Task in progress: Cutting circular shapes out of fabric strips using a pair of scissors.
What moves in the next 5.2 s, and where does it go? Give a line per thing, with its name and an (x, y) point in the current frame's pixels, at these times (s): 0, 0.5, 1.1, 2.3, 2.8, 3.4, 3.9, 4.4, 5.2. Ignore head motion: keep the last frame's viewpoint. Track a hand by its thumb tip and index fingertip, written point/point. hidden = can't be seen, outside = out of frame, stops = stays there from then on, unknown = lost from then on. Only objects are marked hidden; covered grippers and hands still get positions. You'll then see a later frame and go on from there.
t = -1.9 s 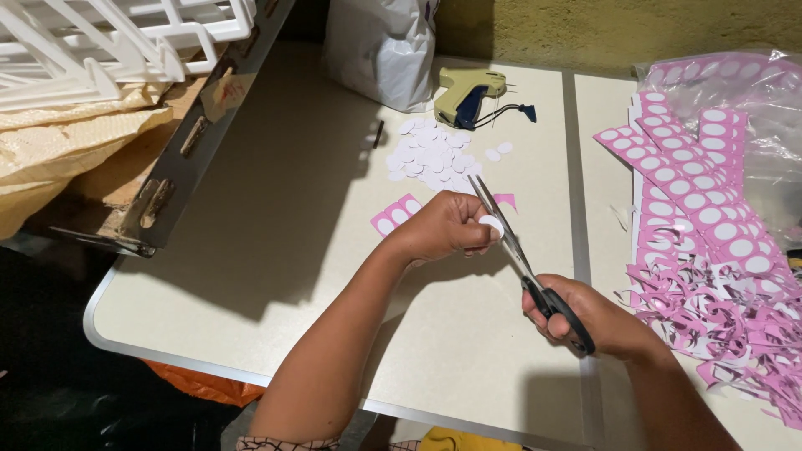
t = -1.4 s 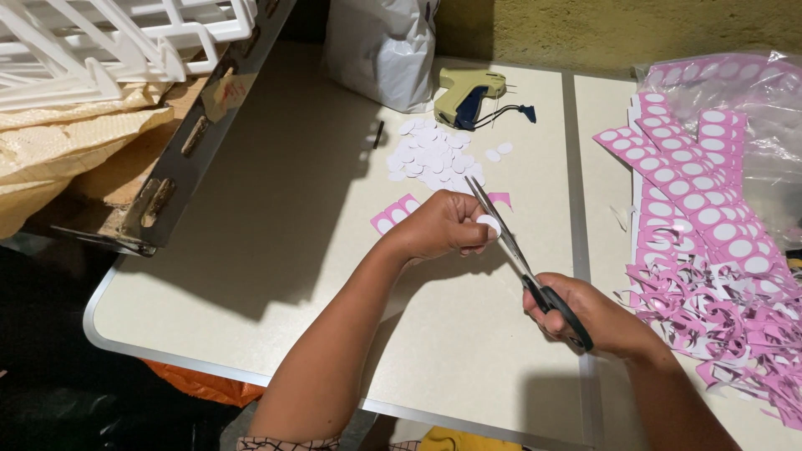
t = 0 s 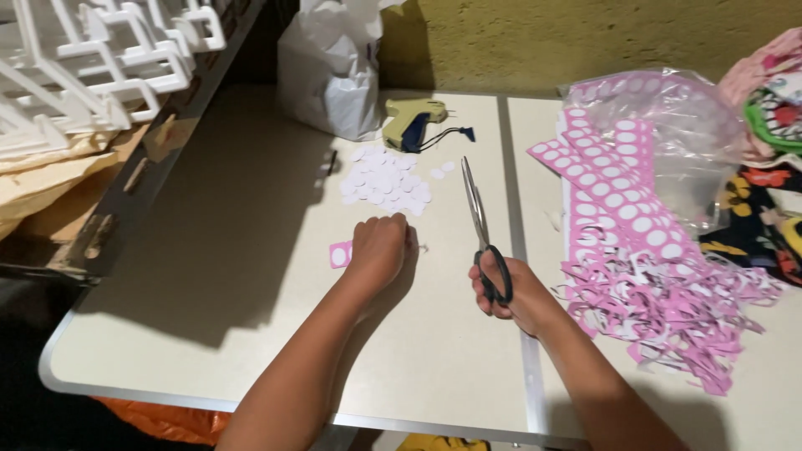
black-handled scissors: (482, 238) (484, 230) (491, 245) (458, 268) (459, 268) (458, 267) (459, 263) (463, 264) (494, 238)
pink trimming scrap: (411, 234) (597, 265) hidden hidden hidden hidden hidden hidden hidden
short pink strip with white ovals: (342, 254) (342, 254) (342, 254) (397, 197) (408, 212) (411, 213) (410, 212) (404, 219) (373, 243)
left hand: (412, 247)/(402, 242) (607, 278)/(598, 252) (393, 249)/(384, 212) (406, 216)/(389, 189) (418, 234)/(405, 204) (417, 235)/(404, 203) (417, 233)/(403, 204) (418, 236)/(403, 207) (415, 235)/(411, 221)
right hand: (486, 248)/(476, 277) (468, 254)/(466, 275) (480, 254)/(473, 280) (481, 300)/(459, 312) (481, 296)/(457, 311) (476, 296)/(458, 311) (468, 292)/(463, 309) (467, 285)/(465, 311) (490, 251)/(480, 275)

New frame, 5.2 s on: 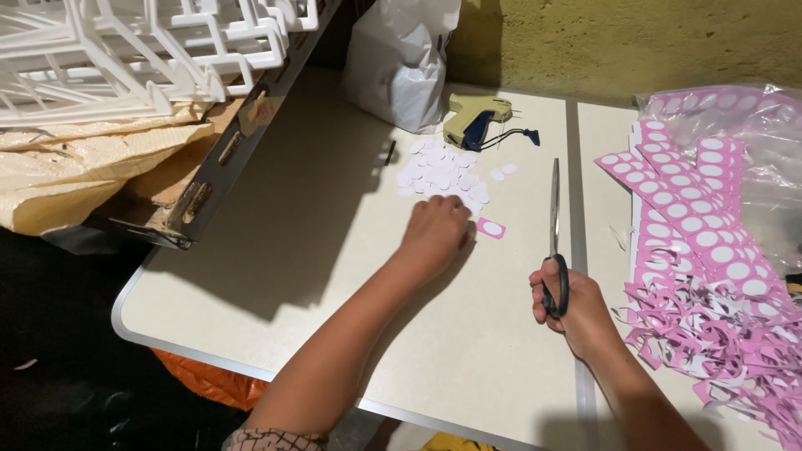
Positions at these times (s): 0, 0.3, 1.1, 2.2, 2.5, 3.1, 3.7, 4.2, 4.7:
black-handled scissors: (554, 244) (552, 246) (532, 250) (523, 253) (521, 252) (521, 251) (522, 252) stops
short pink strip with white ovals: (433, 236) (419, 243) stops
pink piece with one white oval: (491, 228) (492, 218) (496, 195) (502, 197) (499, 196) (497, 195) (498, 197) (508, 212) (507, 210)
left hand: (469, 233)/(466, 218) (491, 232)/(499, 220) (491, 200)/(490, 204) (499, 205)/(496, 206) (496, 203)/(493, 206) (494, 202)/(494, 204) (500, 203)/(494, 210) (511, 219)/(503, 221) (507, 220)/(498, 221)
right hand: (550, 257)/(534, 281) (548, 257)/(533, 281) (531, 274)/(518, 291) (549, 286)/(508, 296) (541, 285)/(509, 293) (538, 281)/(511, 295) (550, 288)/(511, 298) (561, 298)/(517, 298) (549, 290)/(516, 297)

